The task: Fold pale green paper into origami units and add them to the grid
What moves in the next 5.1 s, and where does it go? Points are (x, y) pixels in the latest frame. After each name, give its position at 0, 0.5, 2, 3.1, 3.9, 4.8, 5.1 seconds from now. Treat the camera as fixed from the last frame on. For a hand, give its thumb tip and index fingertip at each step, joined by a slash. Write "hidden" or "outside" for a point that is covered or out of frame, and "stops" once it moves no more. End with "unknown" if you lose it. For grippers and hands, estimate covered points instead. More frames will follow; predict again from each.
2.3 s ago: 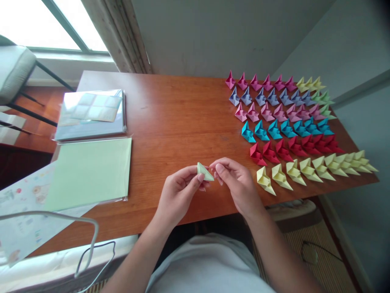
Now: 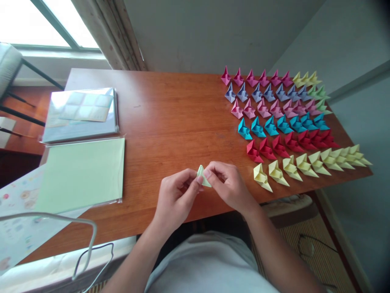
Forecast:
left hand: (206, 179)/(203, 190) (204, 178)/(200, 186) (203, 183)/(201, 183) (201, 184)/(204, 182) (197, 179)/(202, 181) (187, 179)/(191, 182) (186, 181)/(190, 183)
right hand: (204, 171)/(207, 184) (202, 174)/(206, 187) (210, 176)/(212, 184) (210, 180)/(206, 181) (208, 179)/(204, 180) (215, 179)/(211, 182) (215, 180)/(211, 184)

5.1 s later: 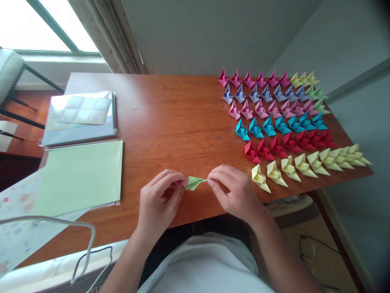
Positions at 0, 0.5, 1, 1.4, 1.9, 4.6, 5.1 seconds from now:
pale green origami boat: (194, 182) (195, 182) (196, 181) (197, 179) (196, 178) (325, 104) (327, 106)
left hand: (183, 183)/(188, 185) (184, 182)/(187, 185) (181, 181)/(184, 185) (176, 181)/(178, 184) (179, 180)/(181, 182) unknown
right hand: (212, 182)/(209, 185) (212, 183)/(208, 187) (216, 181)/(213, 185) (220, 180)/(216, 184) (215, 180)/(210, 181) (332, 96)/(338, 97) unknown

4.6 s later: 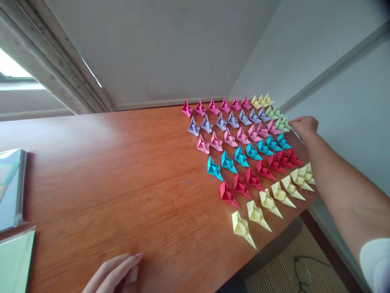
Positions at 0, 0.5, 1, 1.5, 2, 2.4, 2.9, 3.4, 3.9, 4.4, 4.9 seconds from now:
pale green paper sheet: hidden hidden hidden hidden hidden outside outside (153, 272) (159, 279) (184, 271) outside

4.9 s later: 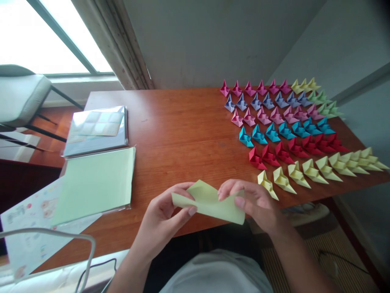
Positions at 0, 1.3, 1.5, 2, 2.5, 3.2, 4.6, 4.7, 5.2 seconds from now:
pale green paper sheet: (208, 203) (203, 191) (202, 192) (198, 178) (197, 177) (195, 175) (195, 178) stops
left hand: (198, 206)/(195, 197) (187, 193)/(181, 190) (183, 188)/(179, 190) (178, 171)/(173, 175) (184, 179)/(177, 175) (177, 172)/(170, 170) stops
right hand: (234, 198)/(232, 206) (225, 180)/(229, 170) (223, 179)/(226, 173) (220, 166)/(222, 167) (218, 163)/(219, 166) (218, 168)/(219, 167) stops

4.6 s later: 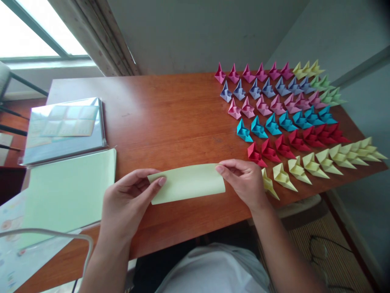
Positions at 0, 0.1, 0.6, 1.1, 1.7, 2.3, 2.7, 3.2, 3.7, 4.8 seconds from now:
left hand: (167, 179)/(158, 174) (167, 180)/(158, 174) (166, 180)/(158, 175) (166, 181)/(159, 178) (166, 181)/(159, 178) (166, 182)/(159, 178) (163, 181)/(157, 180) (157, 180)/(154, 181) stops

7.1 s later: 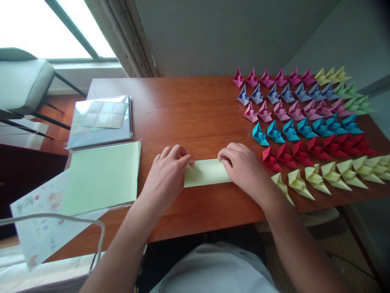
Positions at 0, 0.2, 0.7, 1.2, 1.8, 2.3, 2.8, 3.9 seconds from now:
left hand: (183, 164)/(192, 165) (188, 165)/(194, 168) (196, 170)/(204, 171) (194, 181)/(203, 176) (197, 194)/(207, 185) (188, 186)/(188, 168) (184, 186)/(180, 172) (186, 183)/(181, 185)
right hand: (226, 158)/(222, 162) (220, 159)/(221, 164) (211, 161)/(210, 168) (211, 163)/(208, 169) (228, 166)/(232, 153) (224, 174)/(219, 168) (235, 165)/(230, 166) (238, 170)/(239, 164)

